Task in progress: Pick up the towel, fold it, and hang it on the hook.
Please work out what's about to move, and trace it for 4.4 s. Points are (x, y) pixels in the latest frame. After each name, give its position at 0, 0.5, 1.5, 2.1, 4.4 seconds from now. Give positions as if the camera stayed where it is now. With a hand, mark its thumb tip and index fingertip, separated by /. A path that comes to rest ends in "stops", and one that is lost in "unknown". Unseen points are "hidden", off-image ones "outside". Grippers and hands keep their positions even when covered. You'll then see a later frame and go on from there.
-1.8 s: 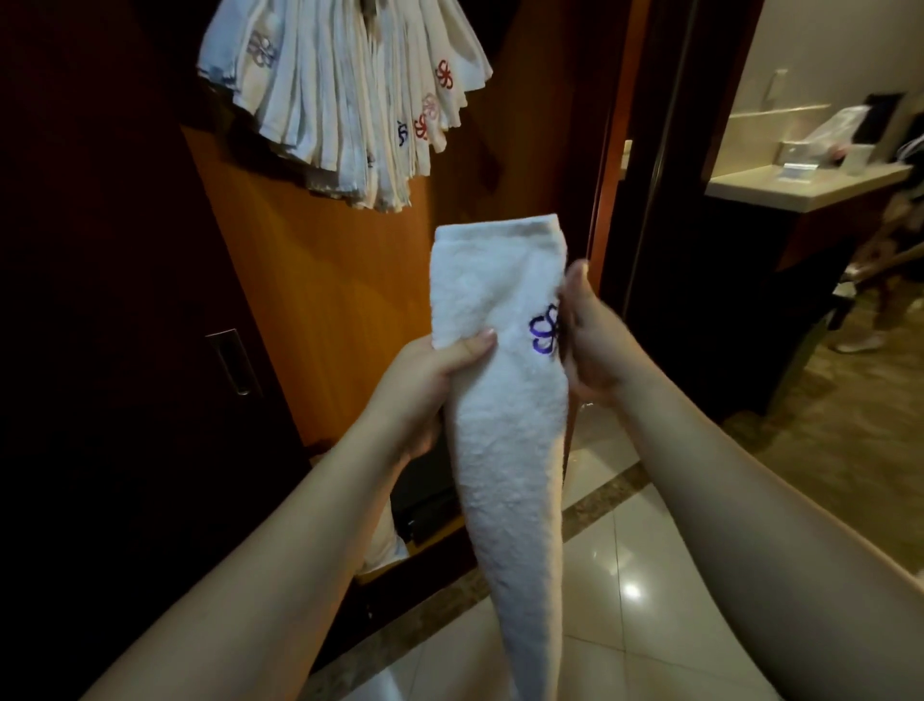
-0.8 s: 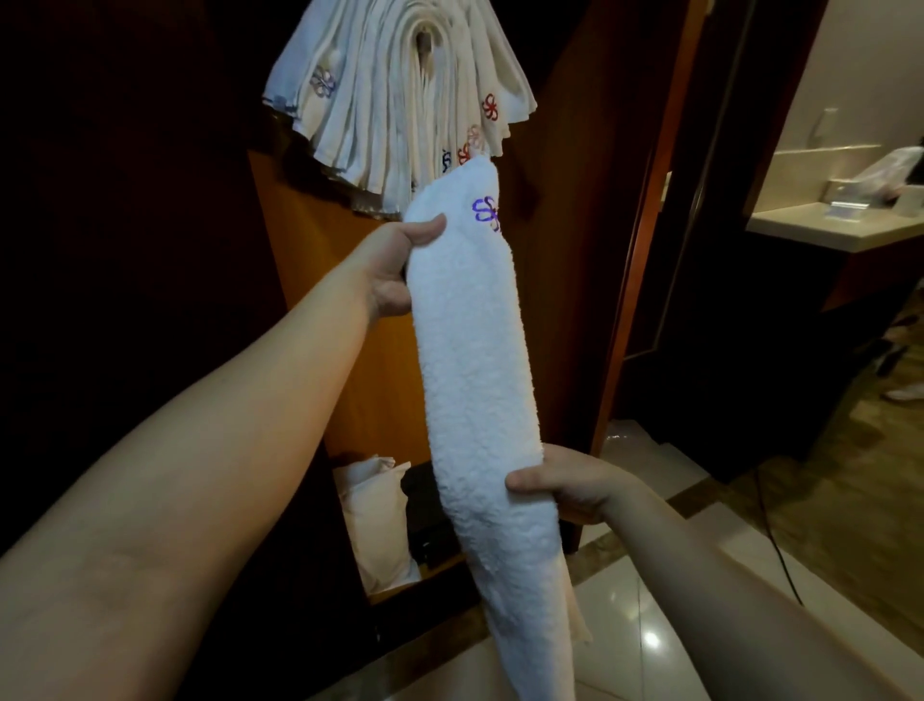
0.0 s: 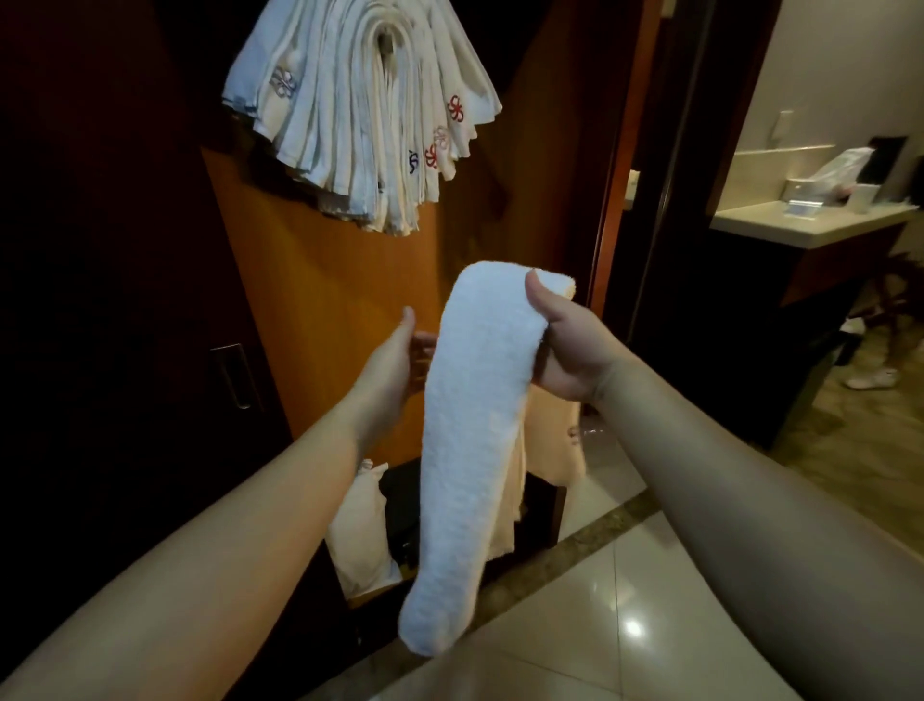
white towel with purple flower: (488, 332) (539, 210) (581, 170) (523, 212) (476, 85)
left hand: (411, 308)/(447, 347) (483, 349)/(475, 314) (449, 394)/(453, 383) (371, 383)/(356, 365) (383, 109)/(424, 126)
right hand: (520, 274)/(488, 293) (546, 171)/(515, 213) (583, 127)/(561, 157) (588, 129)/(567, 154) (517, 46)/(492, 73)

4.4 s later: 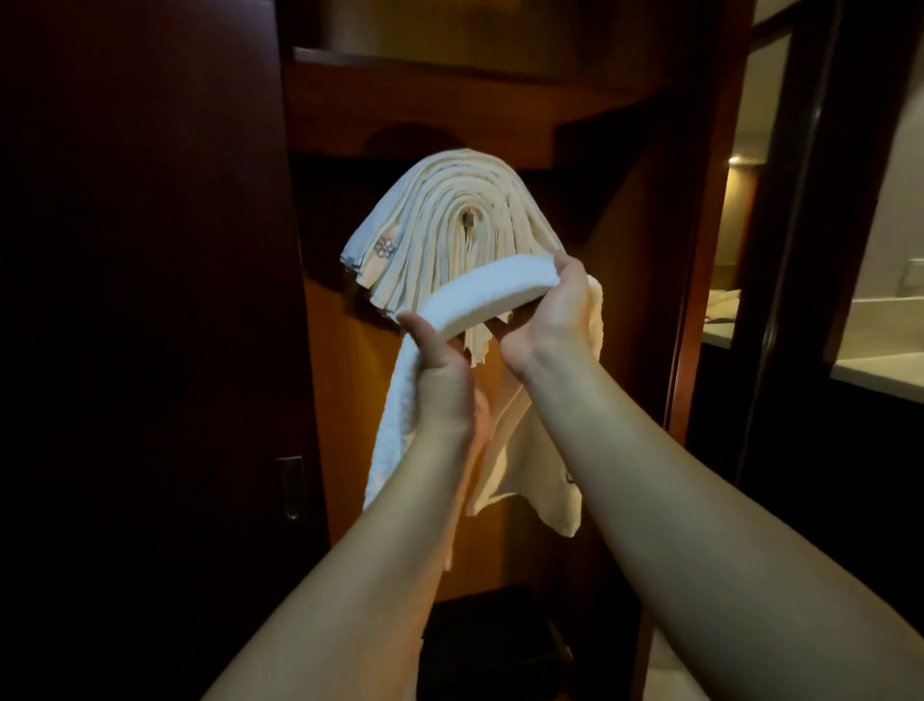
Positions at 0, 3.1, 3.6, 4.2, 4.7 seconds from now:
white towel with purple flower: (491, 286) (460, 145) (443, 171) hidden hidden
right hand: (537, 251)/(520, 266) (540, 231)/(541, 250) (571, 373)/(581, 382) outside outside

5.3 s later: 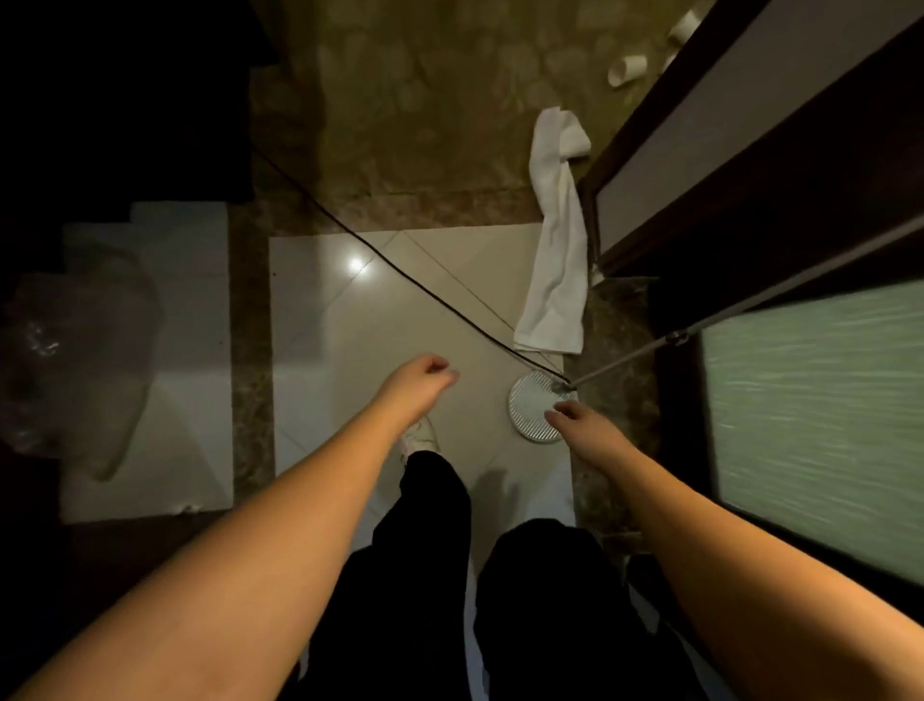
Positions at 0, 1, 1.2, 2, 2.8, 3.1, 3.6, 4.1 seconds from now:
white towel with red flower: (557, 238) (560, 256) (559, 253) (522, 211) (278, 241) outside hidden hidden
left hand: (455, 374)/(449, 366) (515, 316)/(519, 322) (517, 315)/(524, 316) (480, 242)/(484, 229) outside unknown
right hand: (543, 411)/(551, 409) (525, 330)/(525, 328) (519, 314)/(515, 318) (537, 240)/(535, 237) outside outside unknown

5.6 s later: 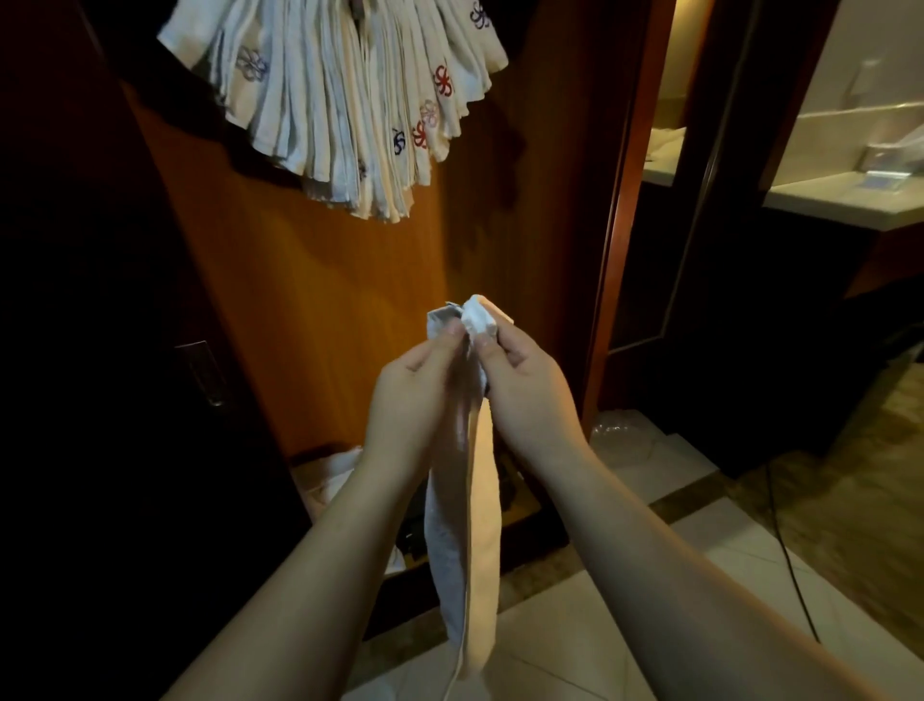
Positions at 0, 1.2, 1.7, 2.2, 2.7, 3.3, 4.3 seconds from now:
white towel with red flower: (465, 491) (547, 446) (555, 435) (540, 417) (543, 412) (583, 398) (561, 450)
left hand: (461, 318)/(489, 333) (433, 324)/(436, 322) (459, 288)/(473, 284) (454, 196)/(462, 196) (461, 212)/(453, 213) (469, 251)/(478, 292) (471, 245)/(478, 256)
right hand: (478, 333)/(470, 306) (602, 262)/(582, 252) (635, 241)/(617, 246) (654, 216)/(632, 203) (638, 193)/(628, 208) (671, 155)/(640, 169) (637, 237)/(602, 243)

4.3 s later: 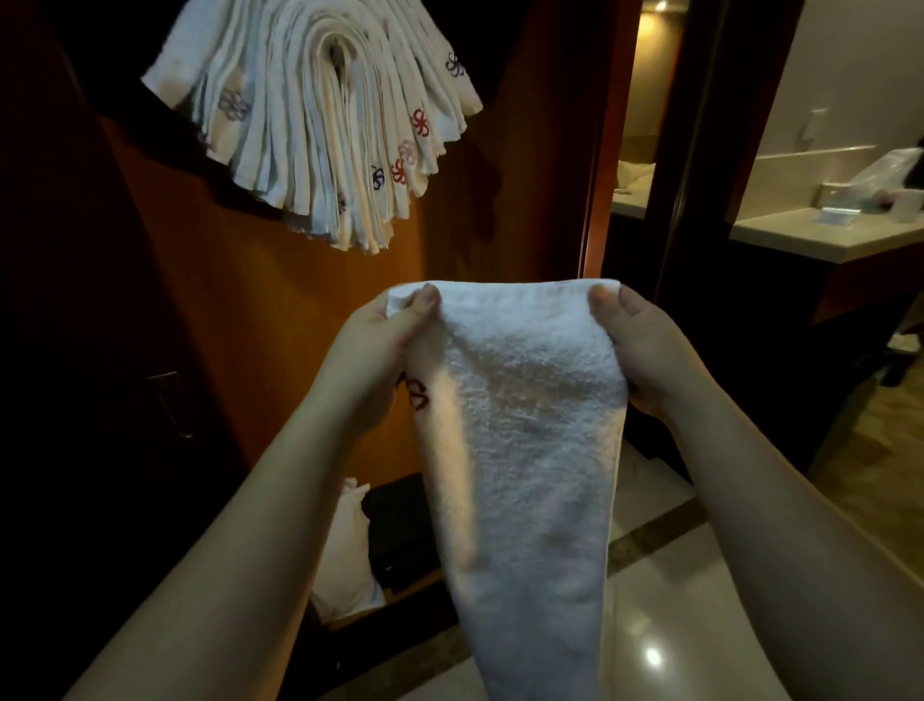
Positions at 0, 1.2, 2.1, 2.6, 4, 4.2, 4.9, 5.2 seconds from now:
white towel with red flower: (523, 484) (505, 551) (520, 536) (546, 515) (507, 465) (509, 477) (537, 362) (514, 331)
left hand: (434, 285)/(443, 294) (485, 473)/(479, 463) (447, 429)/(507, 459) (531, 402)/(536, 385) (467, 244)/(456, 261) (464, 262)/(448, 282) (447, 370)/(460, 386) (421, 325)/(447, 346)
right hand: (588, 280)/(560, 283) (508, 479)/(490, 496) (531, 452)/(515, 469) (544, 321)/(516, 354) (540, 489)/(489, 471) (546, 487)/(494, 464) (592, 304)/(526, 302) (546, 245)/(526, 255)

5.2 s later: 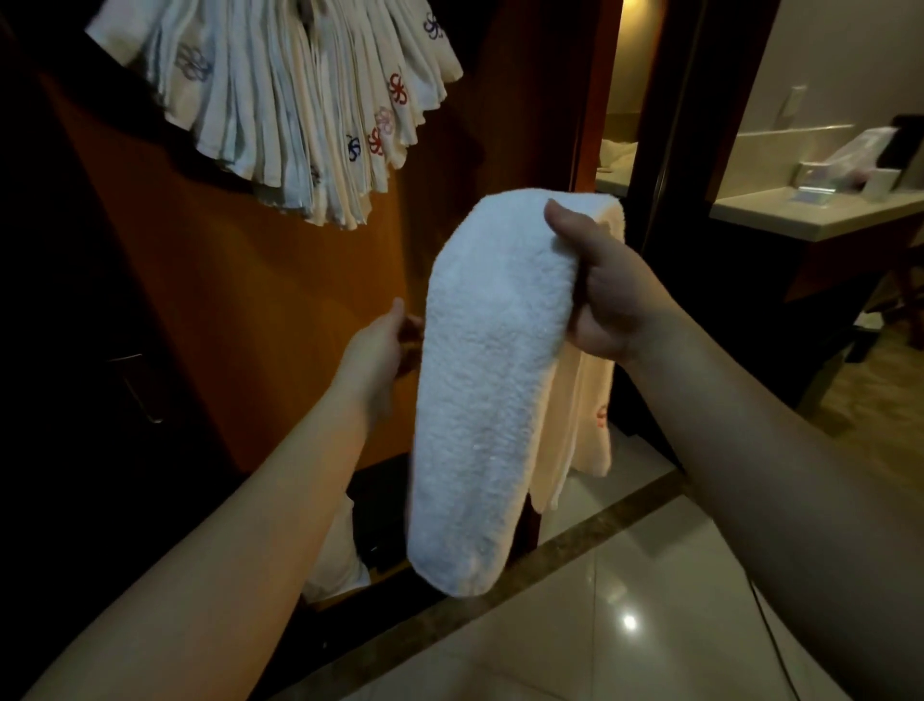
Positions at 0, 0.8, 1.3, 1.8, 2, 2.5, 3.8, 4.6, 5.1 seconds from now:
white towel with red flower: (498, 304) (541, 190) (588, 187) (525, 202) (525, 228) (532, 240) (506, 268) (456, 180) (345, 82)
left hand: (401, 300)/(430, 322) (455, 315)/(464, 298) (409, 346)/(407, 352) (387, 358)/(381, 324) (349, 329)/(347, 311) (396, 363)/(386, 348) (362, 409)/(341, 380) (402, 396)/(397, 401) (333, 163)/(395, 173)
right hand: (531, 211)/(511, 224) (562, 108)/(551, 150) (642, 107)/(612, 141) (651, 132)/(608, 158) (658, 160)/(613, 179) (648, 167)/(613, 188) (599, 215)/(569, 208) (540, 111)/(519, 142) outside/(367, 34)

